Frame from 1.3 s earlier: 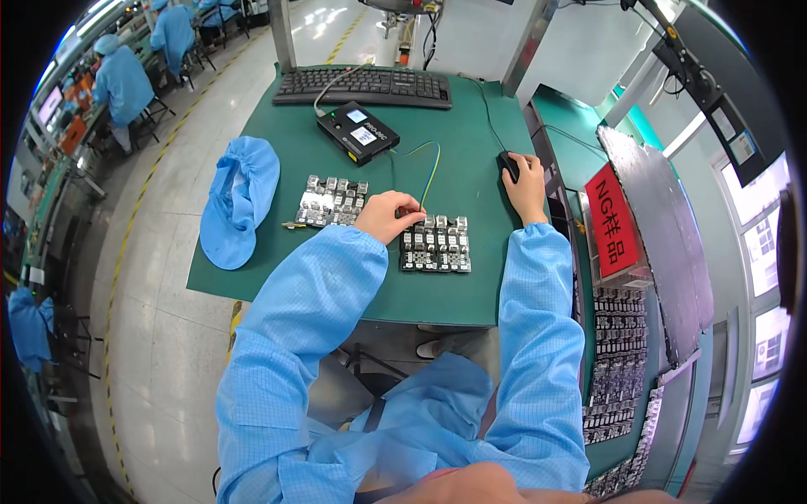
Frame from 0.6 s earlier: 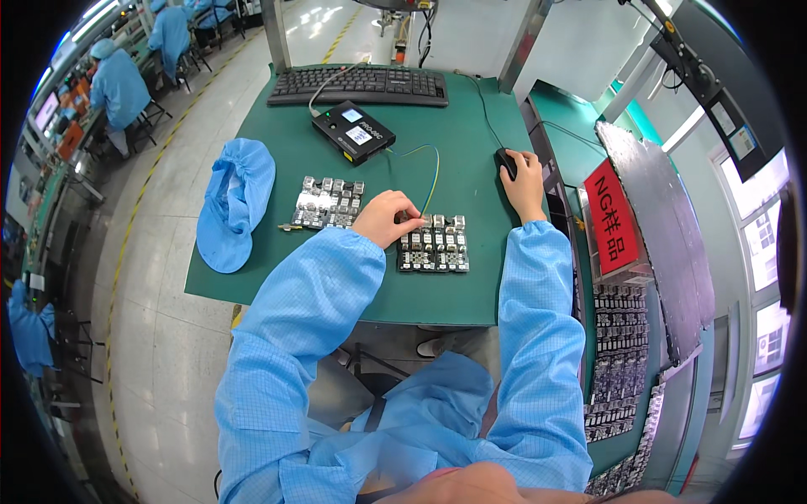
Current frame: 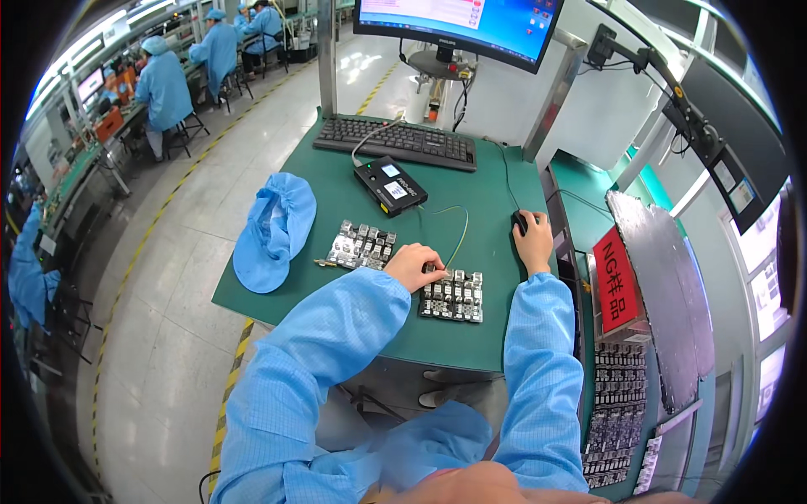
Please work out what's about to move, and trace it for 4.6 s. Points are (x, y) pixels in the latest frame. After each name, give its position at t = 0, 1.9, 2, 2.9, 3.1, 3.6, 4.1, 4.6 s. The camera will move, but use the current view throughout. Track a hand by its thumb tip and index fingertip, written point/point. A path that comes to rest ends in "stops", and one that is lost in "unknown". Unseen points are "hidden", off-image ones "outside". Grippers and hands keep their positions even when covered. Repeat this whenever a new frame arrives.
test probe with yellow-green wires: (456, 248) (457, 247) (457, 248) (457, 247) (457, 247) (458, 247) (453, 241) (435, 216)
left hand: (443, 276)/(437, 271) (442, 275)/(436, 270) (443, 275)/(437, 270) (443, 275)/(437, 270) (443, 276)/(437, 270) (443, 275)/(437, 270) (443, 268)/(436, 264) (422, 245)/(425, 227)

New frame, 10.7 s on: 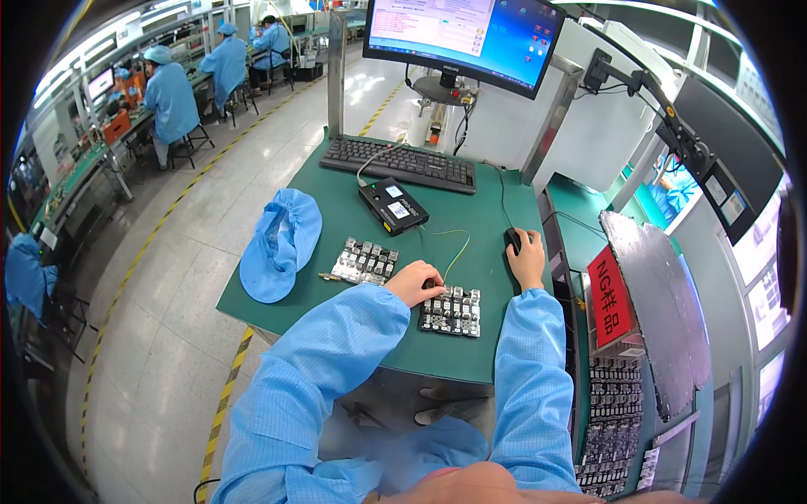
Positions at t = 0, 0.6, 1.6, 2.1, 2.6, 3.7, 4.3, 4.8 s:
black computer mouse: (512, 241) (529, 241) (521, 240) stops
right hand: (512, 245)/(518, 230) (527, 242)/(537, 232) (522, 244)/(525, 230) (520, 239)/(525, 224) stops

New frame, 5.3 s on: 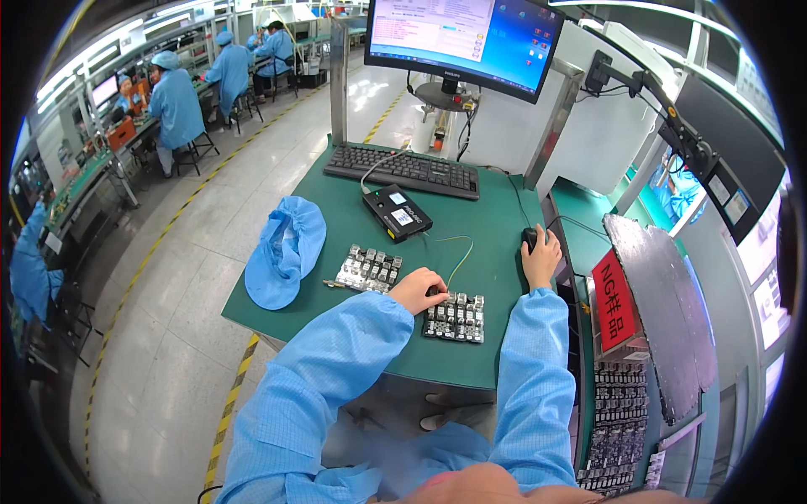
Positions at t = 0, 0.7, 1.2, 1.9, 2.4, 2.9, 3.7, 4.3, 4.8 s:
right hand: (527, 243)/(540, 225) (555, 260)/(559, 263) (551, 265)/(552, 272) (552, 264)/(552, 265) (552, 265)/(551, 266) (552, 265)/(551, 266) (552, 264)/(551, 266) (550, 265)/(551, 271) (581, 218)/(590, 214)

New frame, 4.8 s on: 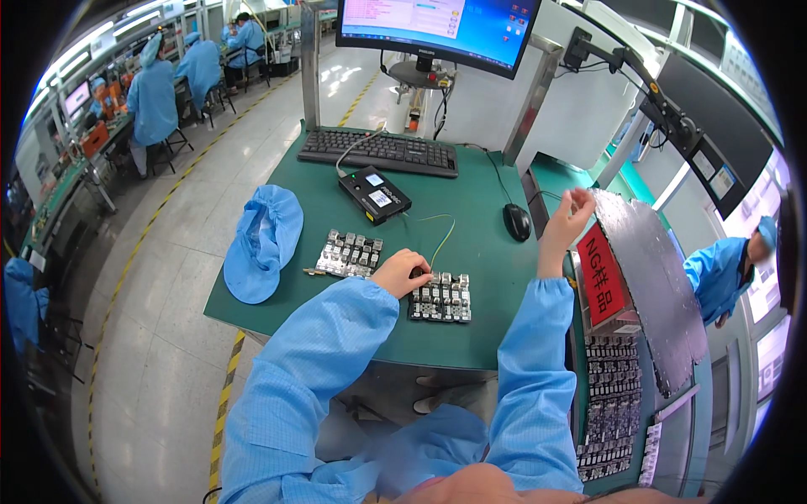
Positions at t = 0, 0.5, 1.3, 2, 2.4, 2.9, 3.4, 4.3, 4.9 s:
right hand: (566, 193)/(575, 188) (590, 480)/(587, 461) (550, 454)/(520, 448) (469, 454)/(505, 427) (530, 460)/(513, 452) (567, 464)/(515, 474) (528, 479)/(561, 454) (535, 484)/(545, 488) (523, 459)/(534, 463)

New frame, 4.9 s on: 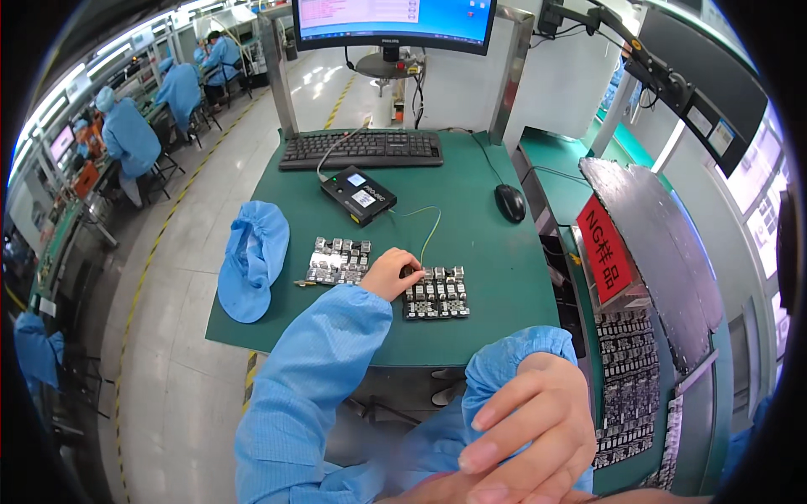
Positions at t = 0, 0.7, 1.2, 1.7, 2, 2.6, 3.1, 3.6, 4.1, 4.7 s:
right hand: (501, 480)/(496, 499) (519, 492)/(525, 485) (549, 487)/(534, 490) outside/(517, 501) outside outside outside/(508, 476) (612, 444)/(580, 427) (521, 496)/(510, 485) (516, 497)/(513, 479)

